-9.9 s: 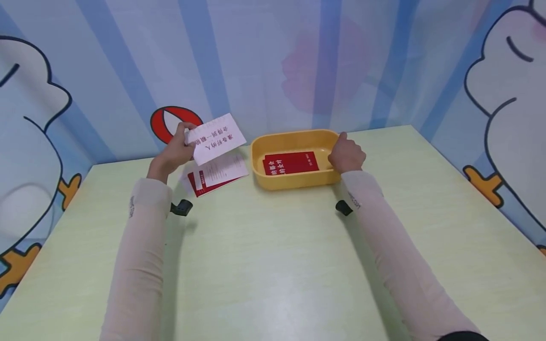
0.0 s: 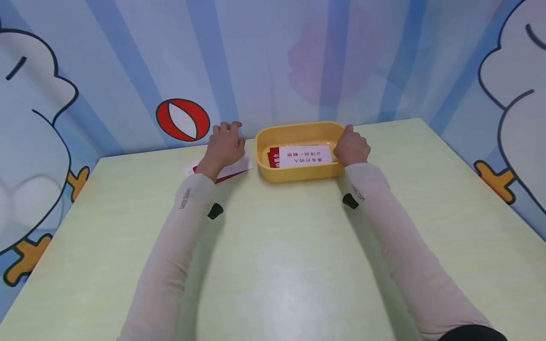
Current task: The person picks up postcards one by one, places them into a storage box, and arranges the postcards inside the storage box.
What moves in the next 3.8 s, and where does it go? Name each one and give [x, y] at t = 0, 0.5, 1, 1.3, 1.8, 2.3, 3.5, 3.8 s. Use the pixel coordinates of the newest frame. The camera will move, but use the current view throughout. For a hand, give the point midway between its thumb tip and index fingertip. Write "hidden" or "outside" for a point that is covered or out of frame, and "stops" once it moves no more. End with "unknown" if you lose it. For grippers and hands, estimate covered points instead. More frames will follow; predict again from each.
left hand: [245, 134] [236, 142] [230, 154] [230, 159] [225, 163] [223, 168] [223, 165] [222, 162]

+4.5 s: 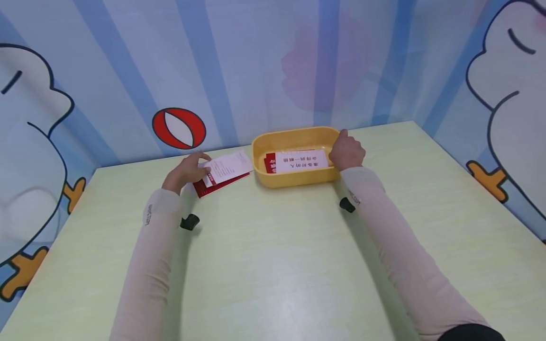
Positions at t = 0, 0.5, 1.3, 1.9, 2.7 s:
white postcard with red stripe and small print: [225, 168] [227, 167] [223, 160] [222, 151] [239, 149]
left hand: [215, 166] [213, 163] [207, 158] [206, 149] [222, 146]

